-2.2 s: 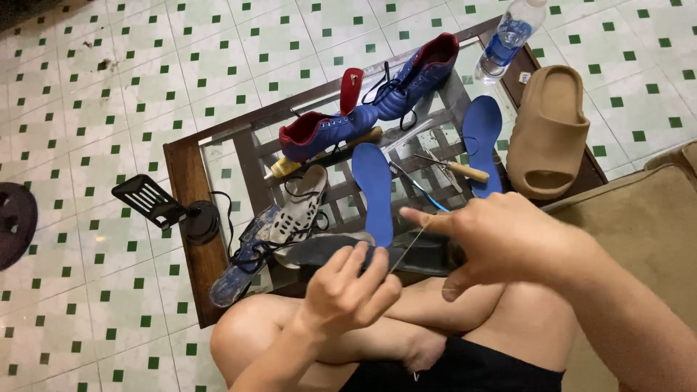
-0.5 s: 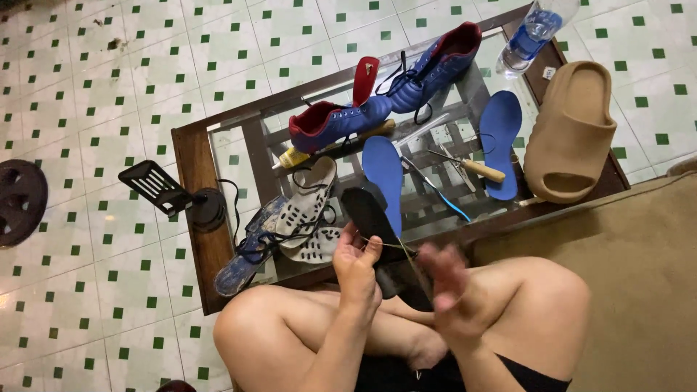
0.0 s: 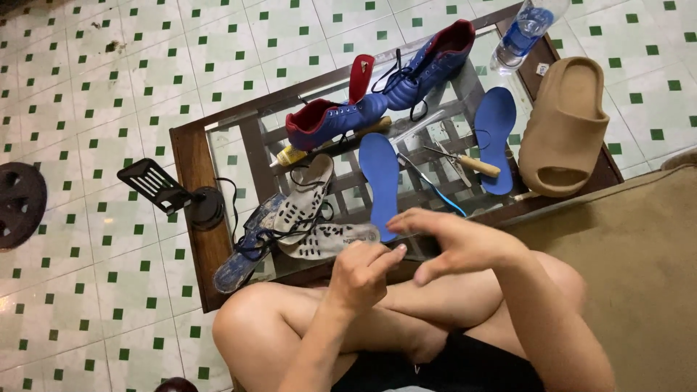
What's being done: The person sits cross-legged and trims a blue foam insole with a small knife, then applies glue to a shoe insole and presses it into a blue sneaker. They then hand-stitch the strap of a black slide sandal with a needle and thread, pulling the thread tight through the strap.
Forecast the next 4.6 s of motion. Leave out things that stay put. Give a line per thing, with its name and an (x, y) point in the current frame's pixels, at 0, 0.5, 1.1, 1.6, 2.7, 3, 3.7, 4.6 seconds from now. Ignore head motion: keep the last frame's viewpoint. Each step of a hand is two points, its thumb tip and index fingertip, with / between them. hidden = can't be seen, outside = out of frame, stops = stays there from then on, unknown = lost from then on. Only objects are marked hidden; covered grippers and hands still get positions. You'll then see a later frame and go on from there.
black slide sandal: (401, 265) (398, 246) (391, 251) (408, 242) (419, 268) (421, 272) (427, 270) (419, 270)
yellow rubber band: (397, 251) (401, 254) (404, 253) (446, 237) (396, 246) (414, 247) (418, 258) (417, 249)
left hand: (385, 263)/(398, 249) (382, 265)/(387, 237) (384, 252)/(382, 233) (392, 249)/(393, 256) (399, 264)/(384, 241) (398, 267)/(386, 246) (407, 270)/(391, 246) (404, 258)/(405, 251)
right hand: (420, 284)/(392, 229) (414, 292)/(401, 279) (438, 303)/(427, 299) (446, 267)/(431, 221) (414, 254)/(406, 237) (439, 239)/(436, 239) (436, 258)/(428, 246) (430, 267)/(427, 271)

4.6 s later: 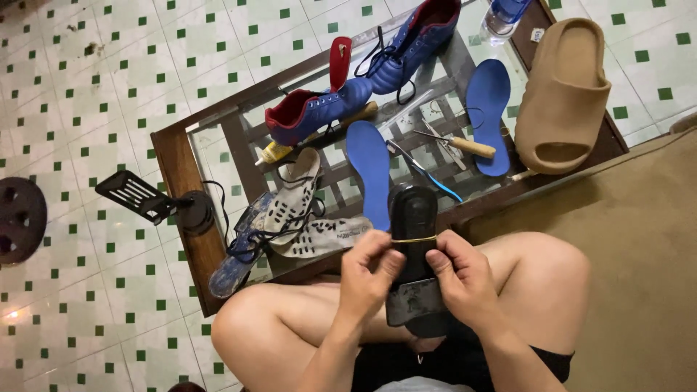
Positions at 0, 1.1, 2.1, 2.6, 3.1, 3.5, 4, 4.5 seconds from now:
black slide sandal: (417, 261) (416, 273) (404, 285) (400, 282) (412, 262) (441, 270) (445, 308) (414, 283)
yellow rubber band: (414, 240) (412, 244) (395, 256) (392, 259) (406, 258) (394, 267) (392, 272) hidden
left hand: (399, 251)/(402, 242) (381, 235)/(390, 247) (402, 273)/(423, 243) (403, 262)/(417, 257) (386, 269)/(364, 219) (383, 268)/(379, 245) (389, 291)/(373, 254) (386, 256)/(366, 199)
right hand: (429, 257)/(427, 262) (427, 256)/(416, 259) (417, 272)/(408, 268) (415, 277)/(413, 267) (424, 269)/(424, 257) (427, 271)/(425, 266) (449, 274)/(435, 253) (406, 239)/(395, 244)

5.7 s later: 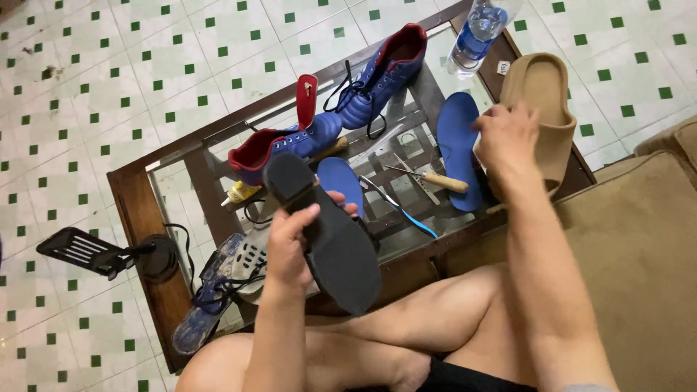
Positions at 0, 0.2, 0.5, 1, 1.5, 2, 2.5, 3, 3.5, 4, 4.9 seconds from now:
black slide sandal: (327, 232) (318, 229) (322, 242) (368, 265) (357, 284) (383, 279) (394, 291) (429, 256) (406, 284) (443, 292) (358, 224)
yellow rubber band: hidden hidden hidden (388, 244) (396, 286) (438, 256) (461, 250) (484, 244) (460, 268) (436, 291) (359, 254)
left hand: (314, 206)/(327, 192) (302, 201)/(323, 186) (305, 214)/(328, 201) (392, 257)/(383, 223) (391, 270)/(381, 243) (386, 300)/(383, 271) (368, 309)/(370, 282) (370, 278)/(379, 254) (378, 286)/(407, 286) (347, 296)/(395, 298) (357, 262)/(331, 224)
right hand: (482, 139)/(476, 134) (487, 152)/(484, 149) (487, 148)/(489, 145) (396, 246)/(399, 244) (437, 320)/(444, 329) (433, 317)/(400, 238) (411, 320)/(385, 270) (468, 289)/(472, 201) (444, 310)/(425, 259) (481, 342)/(477, 268) (476, 330)/(446, 316)

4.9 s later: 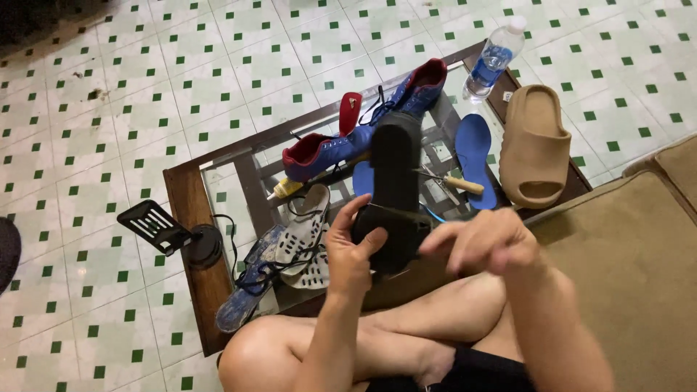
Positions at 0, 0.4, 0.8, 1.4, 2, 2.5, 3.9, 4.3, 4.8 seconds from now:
black slide sandal: (392, 196) (418, 202) (442, 236) (431, 214) (407, 199) (416, 197) (414, 195) (397, 196) (360, 204)
yellow rubber band: (397, 213) (465, 211) (500, 238) (448, 216) (409, 199) (413, 202) (409, 207) (399, 206) (361, 204)
left hand: (391, 228)/(369, 198) (398, 228)/(386, 212) (369, 224)/(405, 231) (403, 236)/(409, 211) (399, 228)/(384, 206) (402, 228)/(388, 207) (406, 228)/(382, 205) (386, 223)/(366, 201) (354, 226)/(336, 208)
right hand: (498, 258)/(474, 251) (492, 222)/(462, 170) (502, 292)/(450, 224) (466, 212)/(473, 183) (421, 219)/(411, 214) (431, 196)/(420, 196) (426, 224)/(421, 215) (393, 219)/(399, 220) (375, 205)/(373, 209)

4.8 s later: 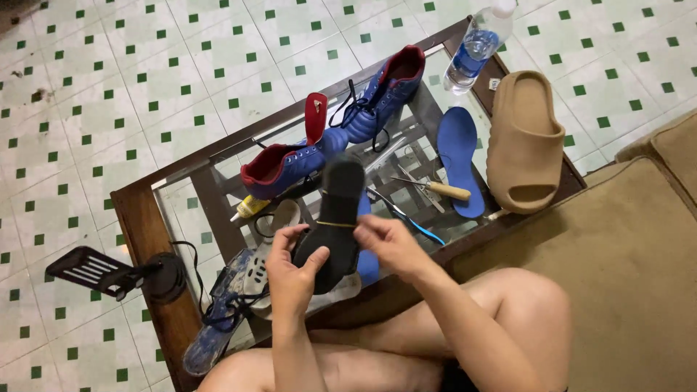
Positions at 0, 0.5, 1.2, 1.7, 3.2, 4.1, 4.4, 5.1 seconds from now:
black slide sandal: (335, 224) (315, 204) (315, 212) (310, 228) (379, 246) (366, 217) (371, 224) (384, 220)
yellow rubber band: hidden hidden (327, 182) (279, 197) (380, 281) hidden hidden hidden
yellow rubber band: (337, 224) (316, 209) (315, 216) (306, 222) (381, 255) (369, 244) (378, 253) (378, 244)
yellow rubber band: hidden hidden (456, 180) (406, 193) hidden (376, 213) (377, 219) (389, 216)
left hand: (331, 248)/(310, 228) (285, 224)/(291, 217) (302, 238)/(290, 219) (343, 268)/(303, 234) (350, 218)/(348, 198) (376, 214)/(376, 213) (373, 223)/(374, 225) (374, 233)/(374, 217)
right hand: (352, 226)/(350, 230) (409, 156)/(417, 156) (446, 148)/(446, 156) (416, 194)/(408, 173) (386, 193)/(385, 190) (373, 210)/(380, 209) (375, 211)/(383, 215) (420, 205)/(402, 180)

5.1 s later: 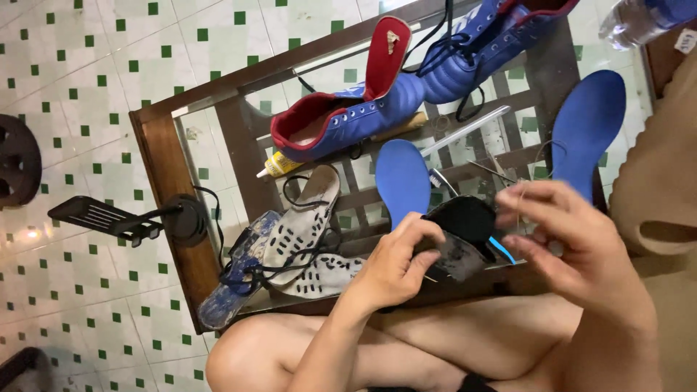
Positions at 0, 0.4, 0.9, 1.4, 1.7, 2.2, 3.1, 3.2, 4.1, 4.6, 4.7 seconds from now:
black slide sandal: (449, 245) (460, 273) (453, 276) (435, 250) (419, 248) (449, 262) (448, 250) (449, 253) (412, 254) (453, 263) (463, 267)
yellow rubber band: (430, 279) (426, 279) (422, 279) (417, 278) (422, 266) (428, 274) (439, 289) (440, 291) (417, 273) hidden hidden
yellow rubber band: (458, 249) (469, 249) (466, 275) (447, 247) (428, 224) (513, 255) (454, 253) (457, 254) (453, 227) (502, 245) (502, 260)
left hand: (429, 256)/(435, 239) (451, 271)/(468, 227) (446, 277)/(466, 251) (420, 247)/(412, 221) (408, 230)/(388, 214) (427, 264)/(424, 254) (429, 254)/(435, 225) (433, 255)/(435, 228) (398, 234)/(374, 212) (428, 263)/(432, 257) (428, 265)/(452, 256)
right hand: (511, 249)/(497, 209) (479, 272)/(470, 227) (467, 305)/(464, 256) (500, 274)/(494, 272) (569, 249)/(536, 238) (537, 263)/(489, 220) (461, 285)/(492, 213) (465, 290)/(493, 216) (561, 253)/(562, 254) (500, 278)/(467, 224) (490, 302)/(467, 248)

